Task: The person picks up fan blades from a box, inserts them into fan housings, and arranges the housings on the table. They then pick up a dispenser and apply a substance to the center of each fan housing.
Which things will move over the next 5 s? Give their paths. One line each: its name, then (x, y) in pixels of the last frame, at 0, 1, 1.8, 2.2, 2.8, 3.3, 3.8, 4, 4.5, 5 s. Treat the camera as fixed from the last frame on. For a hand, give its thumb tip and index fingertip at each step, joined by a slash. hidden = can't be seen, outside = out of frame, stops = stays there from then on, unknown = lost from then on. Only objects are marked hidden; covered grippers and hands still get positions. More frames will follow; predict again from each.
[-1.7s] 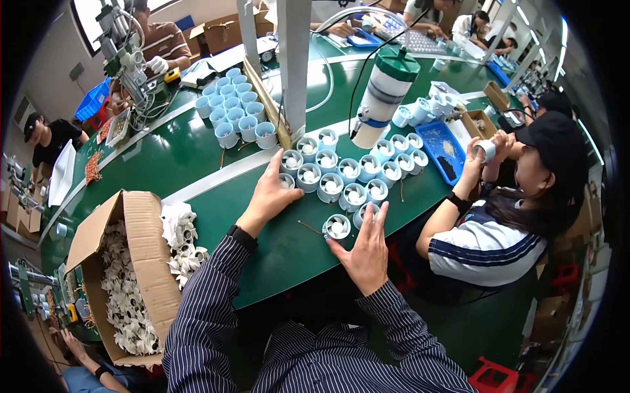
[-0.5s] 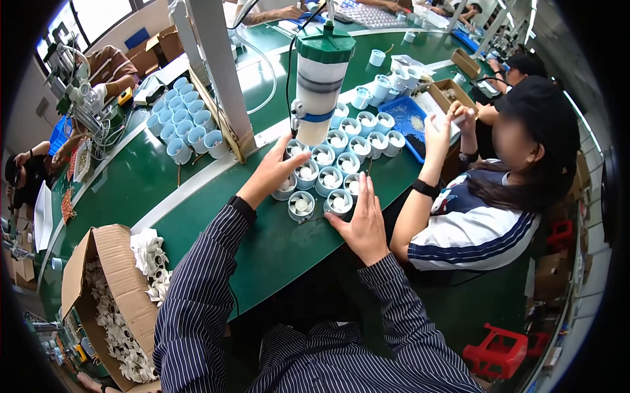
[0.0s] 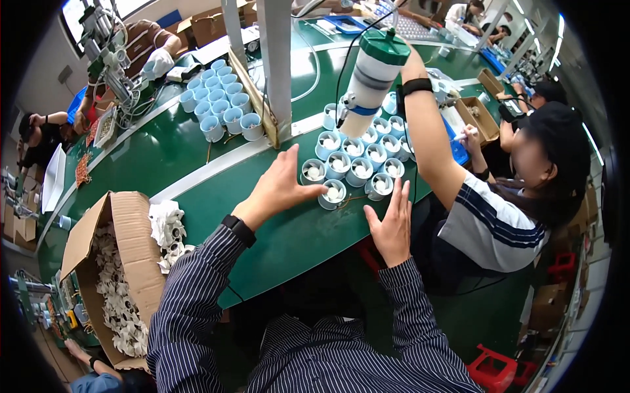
cluster of blue fan housings with white blades: (356, 160) (359, 157) (359, 152) (360, 152) (369, 152) (361, 151) stops
bunch of four blue fan housings: hidden hidden hidden hidden hidden hidden hidden hidden (249, 114) (248, 131)
left hand: (324, 184)/(293, 144) (299, 169)/(280, 139) (306, 165)/(301, 129) (310, 164)/(307, 142) (332, 174)/(328, 155) (320, 263)/(311, 227) (265, 323)/(250, 294) (263, 328)/(248, 299) (271, 321)/(256, 296) (272, 320)/(257, 294)
right hand: (369, 209)/(399, 179) (331, 222)/(331, 200) (349, 192)/(349, 188) (352, 204)/(354, 200) (358, 206)/(361, 199) (355, 218)/(355, 208) (353, 212)/(353, 206) (326, 226)/(326, 218) (244, 104)/(238, 96) (243, 122)/(240, 125)

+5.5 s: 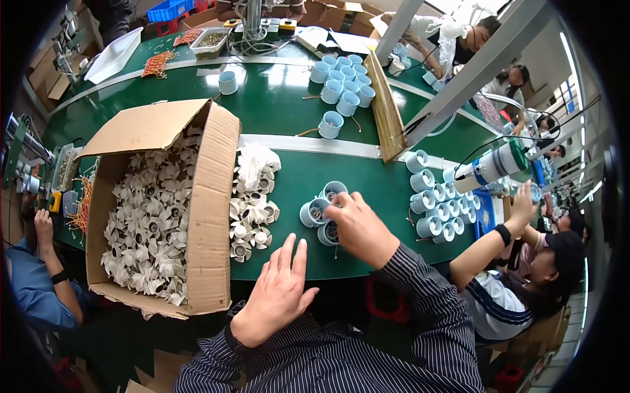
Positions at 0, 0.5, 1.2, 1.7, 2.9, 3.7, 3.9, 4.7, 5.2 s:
bunch of four blue fan housings: (330, 212) (322, 233) (320, 236) stops
bunch of blue fan housings: hidden hidden hidden (365, 118) (356, 110) (366, 204) (366, 223) (370, 226) (369, 227)
blue fan housing: hidden hidden hidden hidden hidden (357, 179) (359, 196) (361, 193) (352, 183)
left hand: (313, 293)/(304, 245) (315, 274)/(294, 219) (306, 270)/(297, 217) (307, 283)/(289, 234) (306, 284)/(289, 236) (303, 281)/(287, 234) stops
right hand: (342, 226)/(327, 215) (357, 254)/(345, 207) (336, 262)/(338, 221) (373, 113)/(366, 103) (362, 110)/(352, 104) (373, 211)/(369, 208) (370, 234)/(367, 227) (379, 206)/(372, 194) (373, 194)/(361, 187)

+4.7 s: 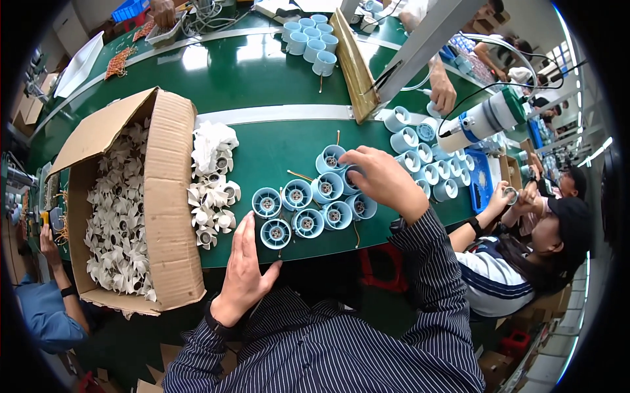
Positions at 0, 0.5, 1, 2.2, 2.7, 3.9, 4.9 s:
bunch of blue fan housings: (345, 196) (344, 198) (344, 198) (334, 212) (337, 208) (336, 217) (336, 217)
blue fan housing: (332, 160) (319, 151) (256, 177) stops
pair of blue fan housings: hidden hidden hidden hidden hidden (318, 66) (289, 173)
left hand: (276, 263)/(251, 215) (277, 262)/(250, 214) (287, 257)/(251, 207) (285, 249)/(248, 196) (283, 251)/(248, 200) (287, 254)/(251, 208) unknown
right hand: (356, 173)/(346, 161) (347, 160)/(333, 154) (310, 162)/(292, 149) (315, 210)/(318, 172) (294, 234)/(290, 187) (330, 70)/(318, 62) (292, 164)/(293, 157)

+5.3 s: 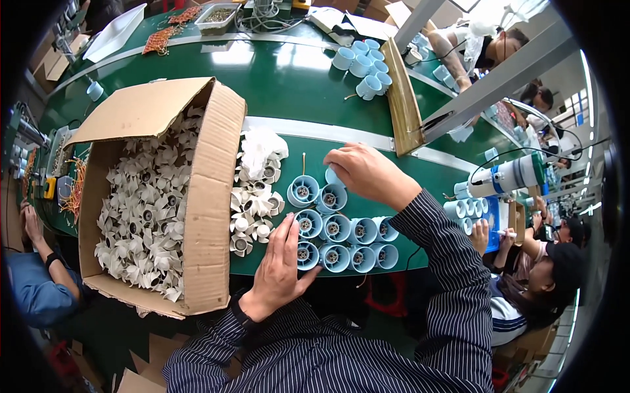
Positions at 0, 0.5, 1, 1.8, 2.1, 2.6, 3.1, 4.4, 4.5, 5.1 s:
pair of blue fan housings: (333, 187) (319, 182) stops
blue fan housing: (368, 87) (368, 87) (344, 147) (333, 172) stops
bunch of four blue fan housings: hidden hidden hidden (368, 77) (374, 83) (371, 146) (368, 193) (373, 189) stops
bunch of three blue fan housings: hidden hidden hidden hidden hidden (368, 54) (368, 54) (375, 53) (373, 55) (309, 71)
right hand: (335, 170)/(331, 165) (351, 111)/(348, 104) (358, 150)/(358, 151) (372, 75)/(373, 67) (370, 73)/(371, 69) (374, 135)/(374, 136) (371, 195)/(370, 186) (370, 52)/(371, 44) (372, 51)/(375, 44) (312, 59)/(302, 50)

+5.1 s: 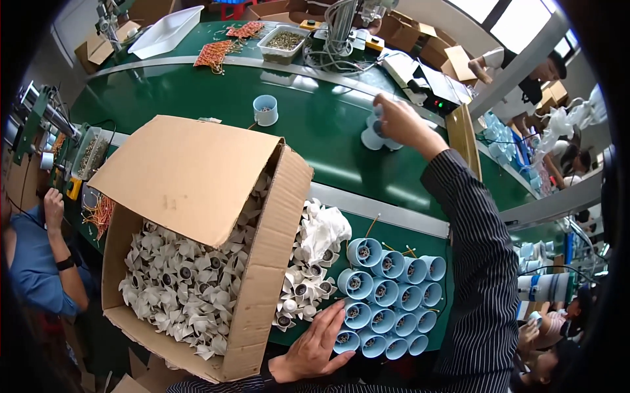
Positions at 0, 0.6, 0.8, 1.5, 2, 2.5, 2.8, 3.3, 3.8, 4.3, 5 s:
bunch of three blue fan housings: (380, 132) (373, 149) (446, 210) (438, 319) stops
blue fan housing: (265, 110) (353, 132) (469, 215) (463, 319) (456, 345) (453, 342) stops
white dispenser with green cap: (542, 288) (542, 288) (542, 288) (542, 288) (542, 288) (542, 288) (542, 288) (530, 285) (507, 337) (498, 337) (497, 338)
left hand: (354, 352)/(343, 309) (355, 352)/(348, 310) (347, 343)/(339, 304) (344, 340)/(331, 297) (343, 341)/(328, 298) (342, 364)/(331, 330) (327, 362)/(322, 333) (300, 364)/(306, 349) (305, 332)/(306, 324) (297, 318)/(302, 311) (299, 320)/(303, 313)
right hand: (384, 118)/(375, 104) (377, 135)/(364, 126) (457, 199)/(454, 181) (439, 329)/(442, 321) (453, 326)/(463, 309) (458, 324)/(470, 303) (532, 306)/(542, 289) (538, 295)/(540, 258) (493, 347)/(502, 314) (486, 339)/(499, 319) (486, 340)/(500, 320)

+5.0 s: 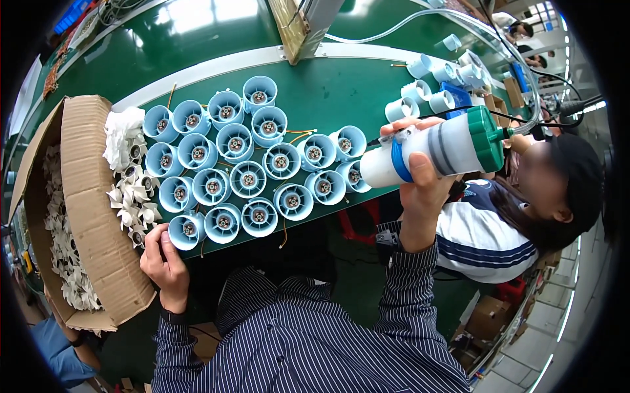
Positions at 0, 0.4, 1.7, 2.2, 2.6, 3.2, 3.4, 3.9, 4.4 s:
white dispenser with green cap: (432, 150) (435, 152) (433, 121) (404, 158) (402, 159) (415, 149) (404, 128) (395, 126) (400, 142)
left hand: (163, 233)/(165, 224) (162, 233)/(164, 225) (158, 238)/(160, 229) (199, 314)/(197, 304) (217, 321)/(211, 314) (214, 296)/(219, 270) (223, 315)/(233, 291) (221, 297)/(229, 271) (220, 301)/(231, 272)
right hand: (408, 156)/(420, 120) (416, 156)/(424, 121) (415, 120)/(422, 87) (377, 178)/(386, 126) (377, 176)/(386, 127) (397, 159)/(406, 109) (386, 135)/(391, 92) (375, 128)/(388, 90) (394, 153)/(394, 100)

